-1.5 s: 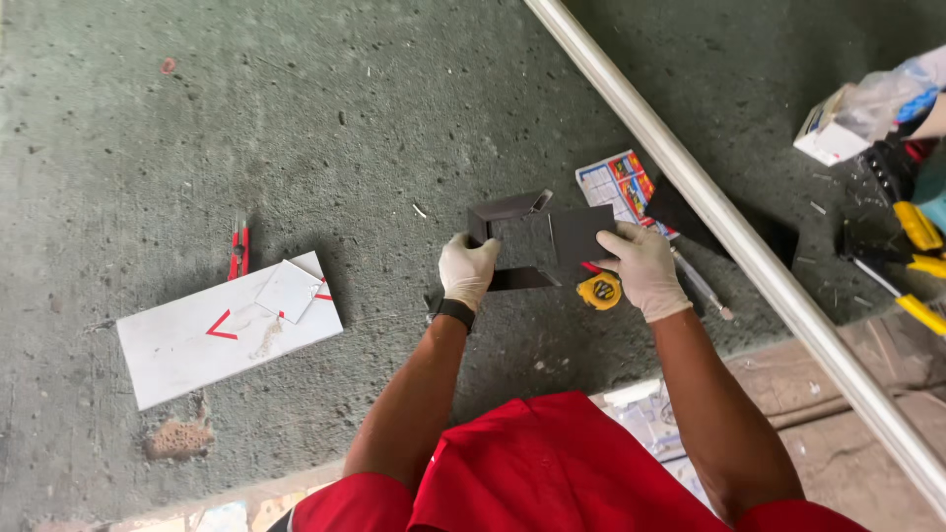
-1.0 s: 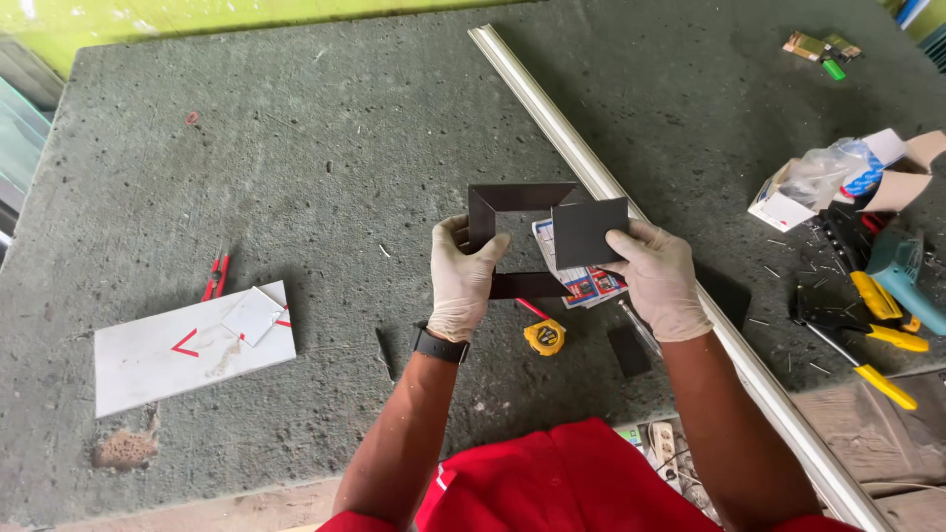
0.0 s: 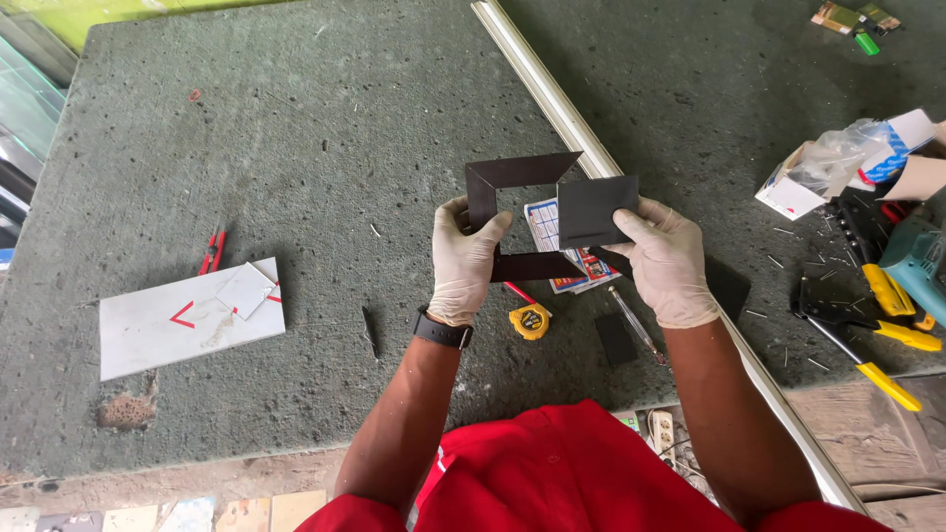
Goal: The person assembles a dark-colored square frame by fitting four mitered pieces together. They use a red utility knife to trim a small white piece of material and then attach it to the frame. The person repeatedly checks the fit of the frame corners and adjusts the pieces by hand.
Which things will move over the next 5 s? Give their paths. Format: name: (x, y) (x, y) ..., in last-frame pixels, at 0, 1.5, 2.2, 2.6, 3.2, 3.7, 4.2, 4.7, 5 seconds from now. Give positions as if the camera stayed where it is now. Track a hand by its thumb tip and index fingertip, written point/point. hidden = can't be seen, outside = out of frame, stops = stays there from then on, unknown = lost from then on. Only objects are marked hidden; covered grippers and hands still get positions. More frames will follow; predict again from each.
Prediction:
dark three-sided mitered frame: (510, 217) (507, 227) (440, 285) (475, 287) (459, 270) (451, 266) (458, 266) (458, 270) (462, 283)
dark square glass pane: (597, 211) (597, 222) (555, 269) (520, 305) (507, 277) (557, 247) (547, 254) (547, 262) (570, 253)
left hand: (513, 221)/(473, 208) (511, 232)/(471, 216) (448, 289)/(430, 285) (521, 310)/(492, 280) (508, 283)/(475, 260) (437, 247)/(432, 241) (441, 245)/(433, 239) (443, 250)/(436, 245) (424, 257)/(432, 252)
right hand: (618, 222)/(622, 210) (617, 232)/(623, 219) (575, 272)/(583, 254) (529, 300)/(523, 283) (520, 287)/(518, 273) (559, 246)/(562, 240) (556, 257)/(560, 251) (556, 263)/(559, 256) (581, 263)/(588, 250)

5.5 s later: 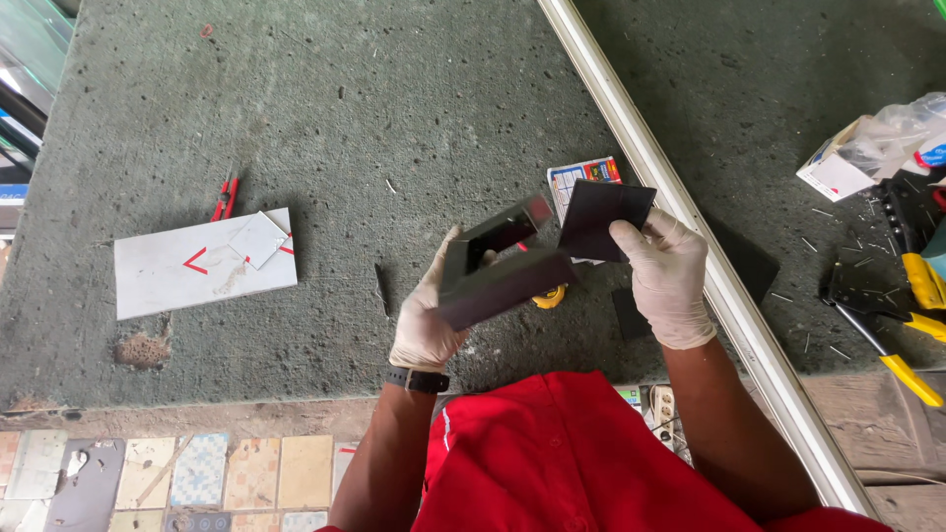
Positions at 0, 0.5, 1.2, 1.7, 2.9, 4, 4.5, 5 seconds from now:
dark three-sided mitered frame: (497, 266) (528, 288) (487, 204) (502, 206) (508, 212) (513, 200) (550, 191) (562, 206)
dark square glass pane: (605, 222) (597, 225) (596, 214) (590, 218) (591, 223) (606, 202) (621, 220) (619, 208)
left hand: (467, 294)/(458, 239) (490, 313)/(480, 249) (466, 244)/(462, 233) (474, 245)/(469, 233) (474, 247)/(466, 232) (500, 251)/(481, 228) (513, 281)/(450, 199) (547, 264)/(545, 244)
right hand: (610, 234)/(619, 220) (605, 241)/(614, 223) (607, 227)/(614, 217) (600, 230)/(609, 215) (599, 232)/(606, 218) (617, 207)/(629, 193) (645, 209)/(664, 165) (653, 227)/(668, 182)

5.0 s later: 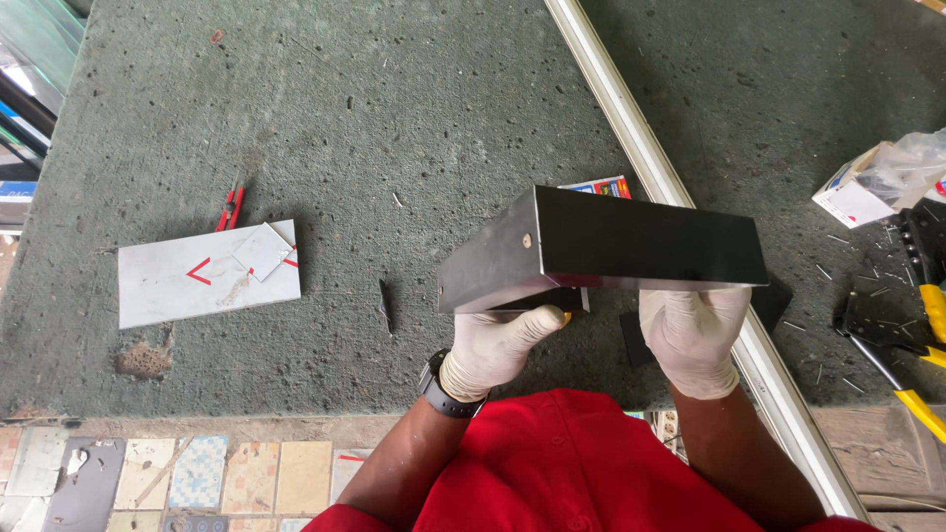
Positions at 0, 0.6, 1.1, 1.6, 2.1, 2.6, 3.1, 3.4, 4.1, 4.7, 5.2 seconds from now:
dark three-sided mitered frame: (576, 248) (555, 190) (537, 193) (539, 202) (540, 205) (541, 206) (548, 213) (549, 213) (553, 226) (559, 249) (541, 267)
dark square glass pane: (636, 251) (633, 236) (632, 237) (634, 244) (635, 248) (639, 255) (638, 258) (636, 247) (643, 244) (653, 264) (634, 272)
left hand: (559, 309)/(558, 286) (566, 283)/(551, 251) (539, 262)/(527, 251) (542, 272)/(529, 260) (542, 276)/(529, 262) (548, 284)/(540, 262) (556, 290)/(545, 277) (558, 299)/(539, 272) (533, 238)/(532, 201) (533, 279)/(542, 221) (500, 198)/(508, 202)
right hand: (669, 269)/(687, 224) (656, 239)/(663, 210) (634, 237)/(647, 218) (607, 221)/(616, 213) (611, 229)/(621, 217) (603, 231)/(608, 222) (603, 236)/(611, 229) (611, 227)/(621, 219) (623, 232)/(621, 199) (628, 252)/(626, 235) (611, 263)/(627, 225)

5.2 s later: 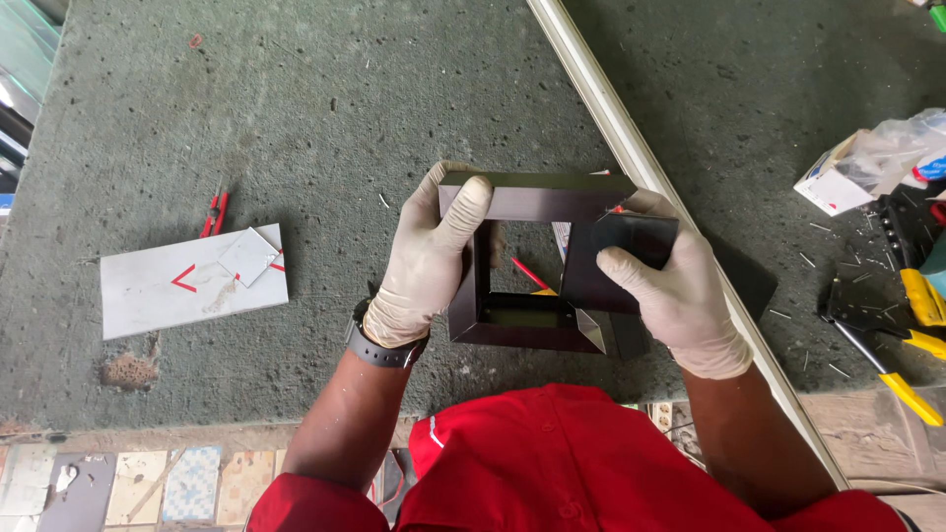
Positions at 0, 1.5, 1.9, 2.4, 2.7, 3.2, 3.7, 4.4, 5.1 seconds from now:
dark three-sided mitered frame: (525, 260) (518, 273) (529, 278) (537, 249) (542, 257) (538, 264) (538, 270) (531, 292) (534, 295)
dark square glass pane: (618, 263) (618, 277) (615, 280) (623, 261) (621, 273) (611, 278) (610, 286) (590, 301) (575, 307)
left hand: (481, 193)/(490, 197) (472, 248)/(474, 218) (493, 235)/(493, 216) (520, 244)/(514, 212) (523, 257)/(516, 229) (518, 262)/(505, 244) (520, 266)/(509, 255) (498, 244)/(499, 242) (511, 248)/(509, 248)
right hand: (594, 254)/(609, 216) (580, 269)/(600, 255) (582, 263)/(604, 262) (587, 238)/(612, 223) (603, 250)/(625, 235) (593, 256)/(615, 251) (593, 261)/(609, 258) (570, 282)/(576, 273) (555, 288)/(565, 267)

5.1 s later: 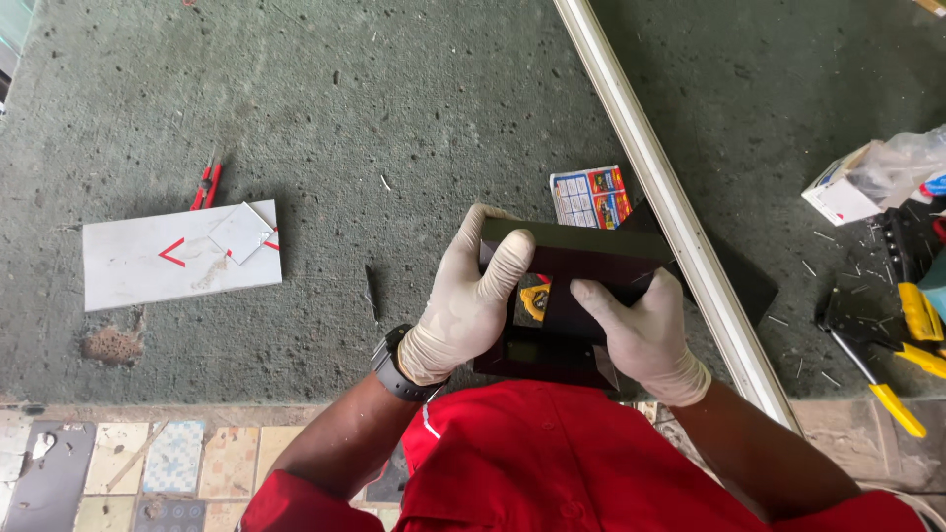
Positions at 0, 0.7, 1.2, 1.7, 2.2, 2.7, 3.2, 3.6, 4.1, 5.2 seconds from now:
dark three-sided mitered frame: (553, 293) (561, 299) (560, 260) (494, 241) (497, 248) (491, 248) (489, 273) (493, 270) (523, 301) (533, 333)
dark square glass pane: (591, 306) (582, 316) (580, 281) (516, 274) (508, 288) (510, 293) (504, 317) (507, 311) (542, 296) (554, 308)
left hand: (533, 244)/(527, 241) (534, 261)/(528, 255) (502, 199)/(508, 183) (451, 224)/(476, 181) (445, 243)/(487, 166) (459, 274)/(481, 165) (476, 290)/(502, 202) (483, 275)/(507, 215) (468, 209)/(465, 177) (533, 257)/(519, 249)
right hand: (572, 286)/(583, 264) (566, 296)/(579, 263) (566, 257)/(591, 242) (492, 313)/(488, 262) (488, 335)/(478, 247) (499, 351)/(510, 209) (487, 363)/(503, 225) (488, 359)/(509, 223) (521, 343)/(504, 237) (542, 298)/(539, 295)

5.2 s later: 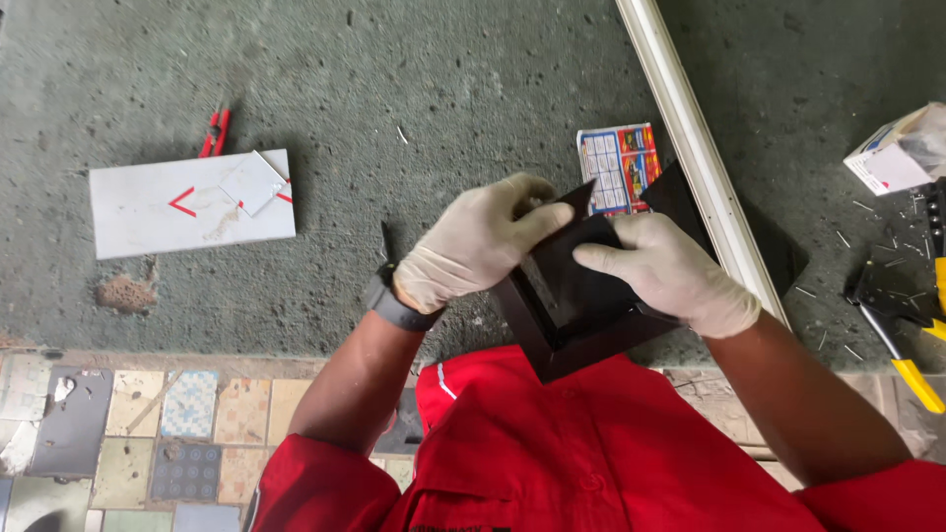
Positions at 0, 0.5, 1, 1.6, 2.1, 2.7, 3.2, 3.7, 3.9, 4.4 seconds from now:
dark three-sided mitered frame: (569, 296) (585, 216) (582, 204) (590, 188) (582, 207) (546, 198) (477, 249) (420, 243) (395, 241) (347, 191)
dark square glass pane: (588, 272) (603, 222) (606, 207) (610, 197) (603, 217) (568, 203) (509, 246) (442, 248) (417, 246) (467, 232)
left hand: (578, 215)/(557, 207) (554, 161)/(548, 161) (555, 145)/(537, 137) (558, 131)/(546, 119) (556, 167)/(539, 142) (514, 151)/(502, 145) (459, 203)/(459, 202) (390, 228)/(389, 231) (366, 225)/(369, 234) (324, 182)/(329, 199)
right hand: (577, 261)/(573, 258) (563, 220)/(573, 205) (561, 205)/(576, 183) (570, 194)/(588, 165) (564, 208)/(580, 189) (548, 196)/(584, 216) (496, 240)/(510, 235) (422, 244)/(437, 240) (404, 243)/(416, 240) (458, 234)/(470, 230)

